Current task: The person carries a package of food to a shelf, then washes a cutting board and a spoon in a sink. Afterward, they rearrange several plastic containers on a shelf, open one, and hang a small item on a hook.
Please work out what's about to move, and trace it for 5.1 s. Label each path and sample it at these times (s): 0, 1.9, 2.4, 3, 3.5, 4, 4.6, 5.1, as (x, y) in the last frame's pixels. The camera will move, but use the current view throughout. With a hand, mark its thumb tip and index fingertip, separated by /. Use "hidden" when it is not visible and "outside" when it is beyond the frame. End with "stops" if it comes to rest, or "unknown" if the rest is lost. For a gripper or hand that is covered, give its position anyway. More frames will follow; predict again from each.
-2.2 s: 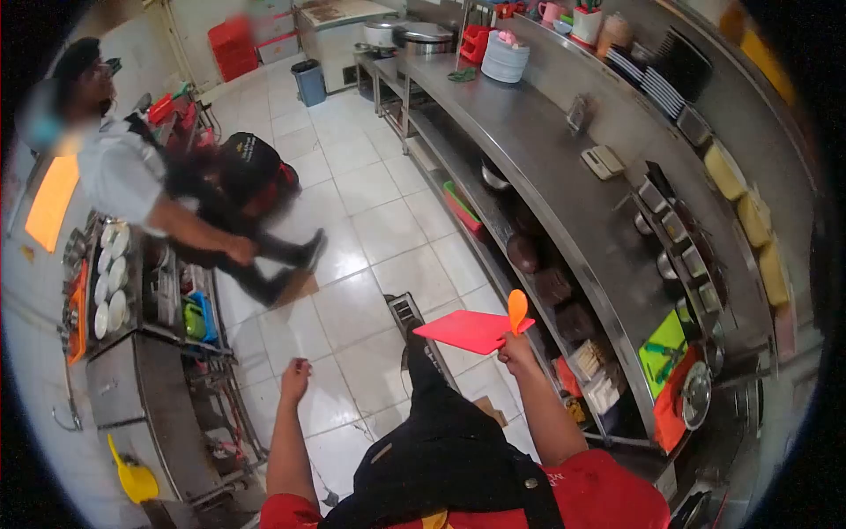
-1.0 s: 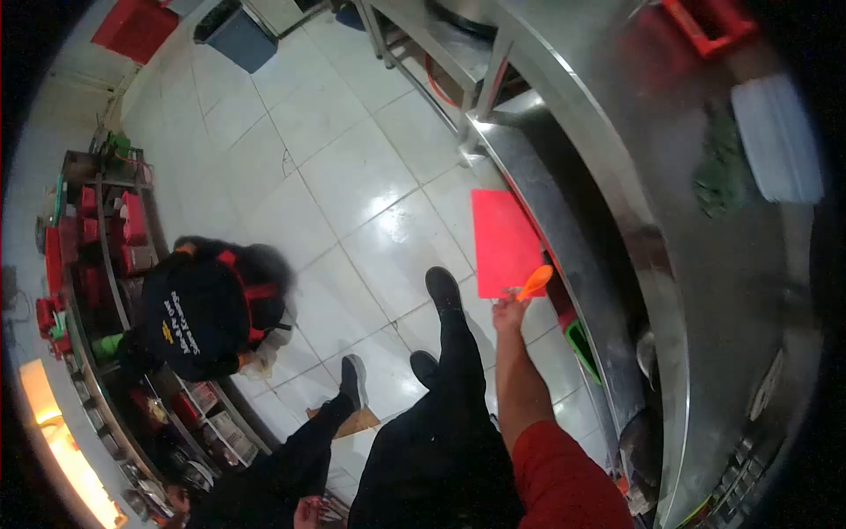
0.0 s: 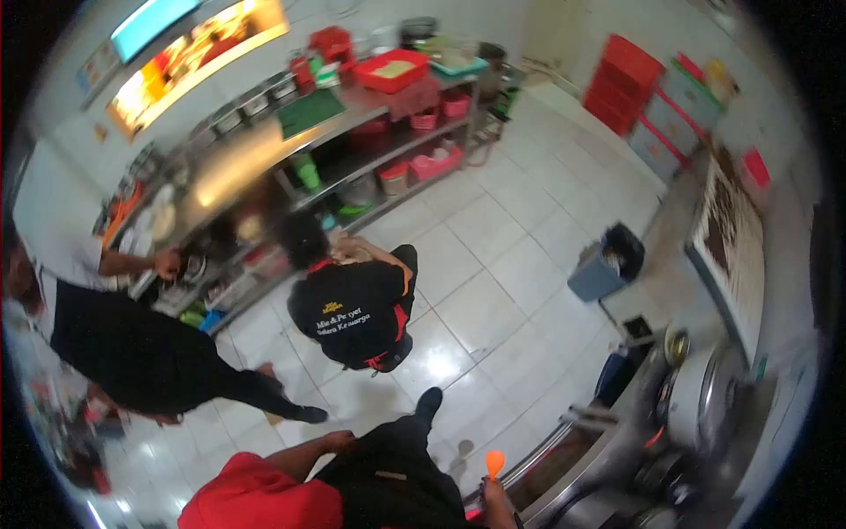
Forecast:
red cutting board: (473, 514) outside outside hidden hidden hidden hidden hidden
left hand: (358, 443)/(356, 446) (507, 466)/(507, 467) (399, 492)/(399, 492) (321, 480)/(322, 474) (281, 472)/(284, 477) (246, 402)/(248, 407) (248, 362)/(249, 364) (245, 360)/(245, 361)
right hand: (485, 476)/(482, 478) (462, 355)/(464, 354) (382, 421)/(383, 421) (330, 425)/(333, 426) (303, 433)/(306, 434) (290, 389)/(297, 394) (230, 304)/(227, 291) (232, 294)/(233, 283)

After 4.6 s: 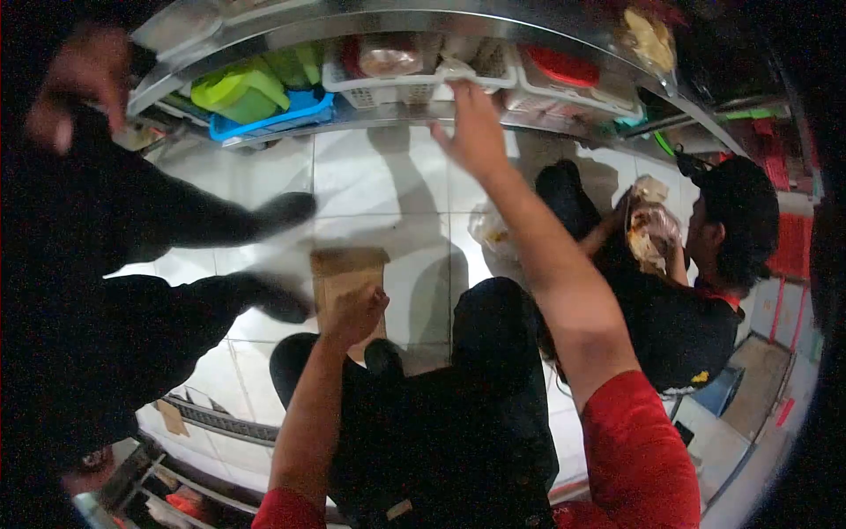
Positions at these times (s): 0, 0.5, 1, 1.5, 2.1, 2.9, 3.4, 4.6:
white basket with bag and bottles: (416, 69) (417, 65) (404, 110) (406, 135) (389, 153) (409, 141) (425, 142) (427, 69)
left hand: (384, 296)/(380, 294) (369, 274)/(363, 269) (357, 224)/(360, 215) (347, 198)/(368, 194) (361, 223)/(364, 210) (360, 224)/(364, 215) (351, 213)/(359, 203) (414, 70)/(407, 66)
right hand: (434, 123)/(452, 87) (423, 93)/(438, 69) (438, 159)/(439, 149) (436, 219)/(435, 209) (432, 227)/(446, 206) (412, 88)/(424, 89) (508, 125)/(517, 113) (581, 95)/(573, 96)

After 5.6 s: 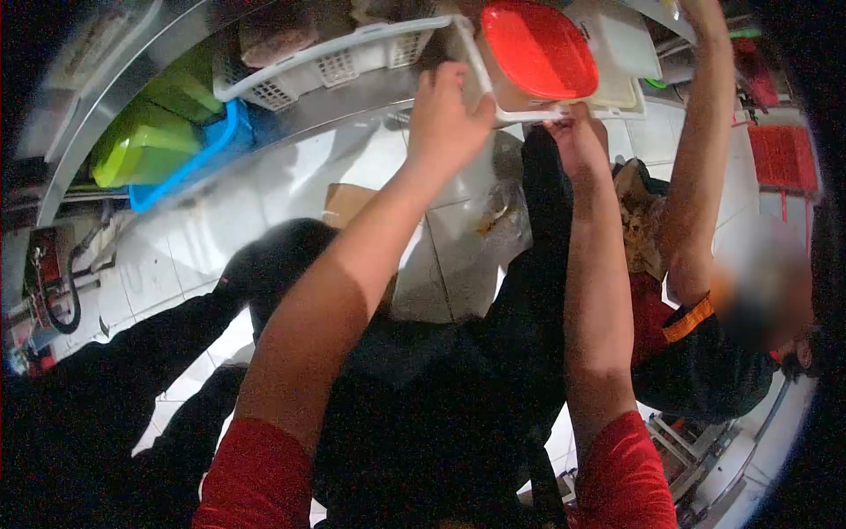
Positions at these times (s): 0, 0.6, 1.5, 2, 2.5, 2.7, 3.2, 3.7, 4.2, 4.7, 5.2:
white basket with lidded containers: (555, 73) (564, 74) (565, 94) (568, 76) (558, 72) (560, 64) (553, 70) stops
translucent container with flat white lid: (621, 37) (621, 37) (621, 37) (621, 37) (614, 45) (625, 50) (596, 67) (431, 122) (439, 122) (427, 134) (438, 129)
container with cream ridged lid: (611, 90) (611, 90) (611, 90) (611, 90) (611, 90) (611, 90) (611, 90) (583, 60) (575, 53) (592, 56) (610, 61)
left hand: (489, 97)/(464, 74) (515, 47)/(492, 48) (504, 42)/(480, 38) (527, 68)/(542, 44) (519, 78)/(535, 46) (528, 78)/(538, 46) (557, 59)/(533, 37) (383, 108)/(392, 94) (383, 101)/(409, 93) (383, 109)/(411, 101) unknown
right hand: (572, 98)/(558, 101) (578, 102)/(570, 101) (575, 100)/(568, 98) (553, 77)/(546, 78) (635, 56)/(627, 64) (651, 71)/(644, 71) (645, 121)/(630, 117) (616, 72)/(614, 74) (615, 74)/(613, 75) (649, 70)/(652, 75) unknown

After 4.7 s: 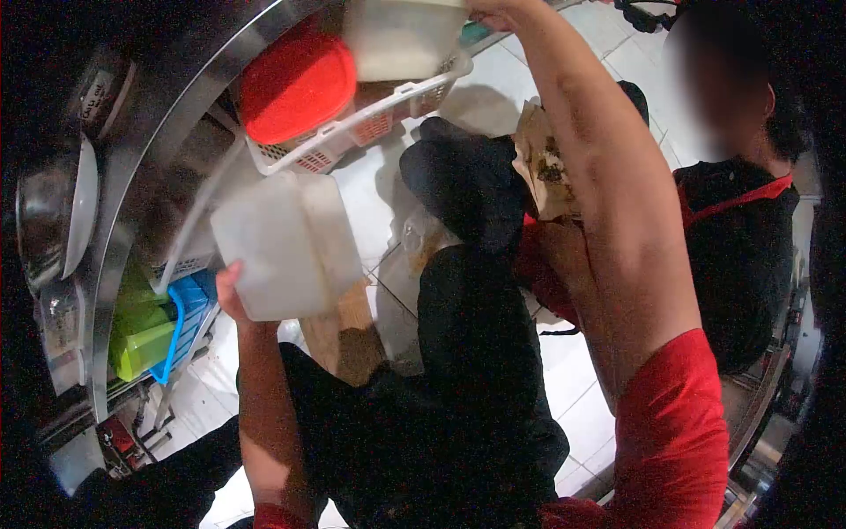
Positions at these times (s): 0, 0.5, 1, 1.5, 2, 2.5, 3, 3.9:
translucent container with flat white lid: (284, 245) (288, 236) (293, 227) (285, 229) (242, 342) (252, 341) (204, 362) (182, 374)
container with cream ridged lid: (407, 36) (413, 32) (422, 26) (444, 70) (420, 476) (430, 468) (375, 397) (324, 300)

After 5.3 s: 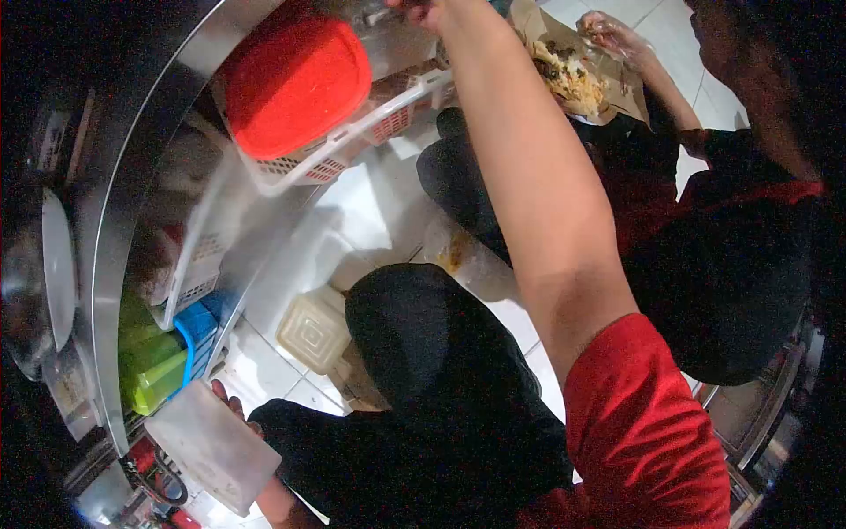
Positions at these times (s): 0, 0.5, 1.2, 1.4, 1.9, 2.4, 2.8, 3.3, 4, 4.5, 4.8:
translucent container with flat white lid: (214, 446) (225, 424) (268, 467) (269, 466) (267, 461) (271, 446) (291, 434) (338, 213) (357, 233) (358, 223) (343, 179)
labeled container of brown sugar: hidden hidden hidden hidden hidden (420, 33) outside outside outside (459, 9) (504, 14)
clear container with greyish lid: (394, 37) (403, 33) (408, 52) stops
left hand: (197, 439)/(202, 391) (194, 417)/(207, 366) (232, 437)/(223, 416) (229, 437)/(220, 416) (252, 438)/(246, 417) (247, 430)/(249, 390) (245, 426)/(248, 373) (264, 248)/(294, 200) (285, 276)/(317, 209) (283, 275)/(322, 213) (272, 241)/(306, 178)
right hand: outside (440, 24)/(445, 40) outside outside outside outside outside outside outside (544, 19)/(531, 17) (618, 18)/(587, 8)

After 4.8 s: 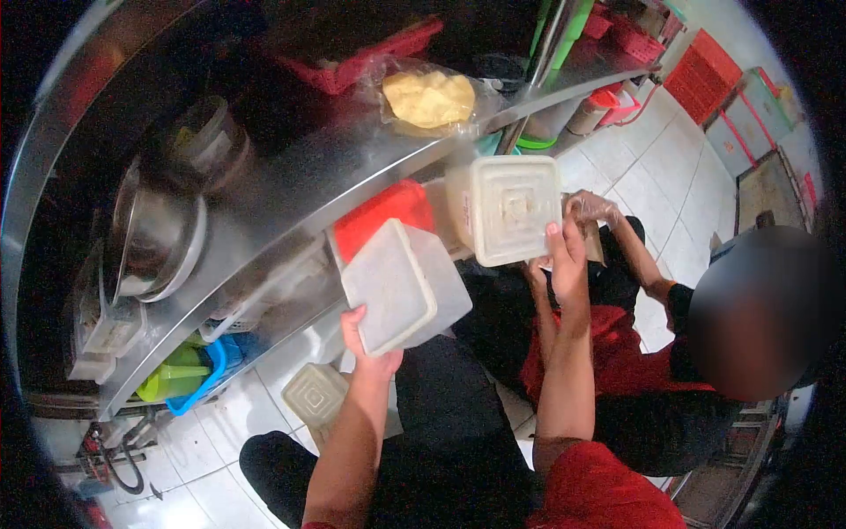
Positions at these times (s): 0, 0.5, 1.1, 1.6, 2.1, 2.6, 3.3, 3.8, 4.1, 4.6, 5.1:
white basket with lidded containers: (430, 225) (430, 225) (430, 225) (430, 225) (430, 225) (430, 225) (430, 225) (430, 225) (430, 225) (419, 258) (413, 258)
translucent container with flat white lid: (403, 287) (383, 237) (324, 379) (357, 366) (476, 193) (405, 281) (343, 401) (356, 395) (371, 388) stops
container with cream ridged lid: (316, 394) (316, 394) (316, 394) (316, 394) (316, 394) (314, 396) (250, 440) (396, 321) (475, 299) (522, 241) (488, 197)
labeled container of brown sugar: (505, 208) (537, 198) (316, 150) (294, 174) stops
left hand: (358, 308)/(378, 280) (339, 253)/(361, 233) (277, 405)/(296, 382) (305, 389)/(313, 356) (323, 337)/(304, 324) (293, 403)/(294, 413) (215, 439)/(215, 430) (361, 312)/(361, 299) (352, 236)/(361, 250) (358, 257)/(365, 254) (374, 307)/(381, 300)
right hand: (557, 220)/(545, 212) (605, 232)/(591, 213) (369, 104)/(381, 134) (396, 312)/(427, 279) (509, 198)/(509, 194) (434, 299)/(439, 284) (323, 372)/(330, 363) (434, 306)/(447, 311) (521, 291)/(517, 294) (566, 260)/(560, 244) (530, 208)/(521, 202)

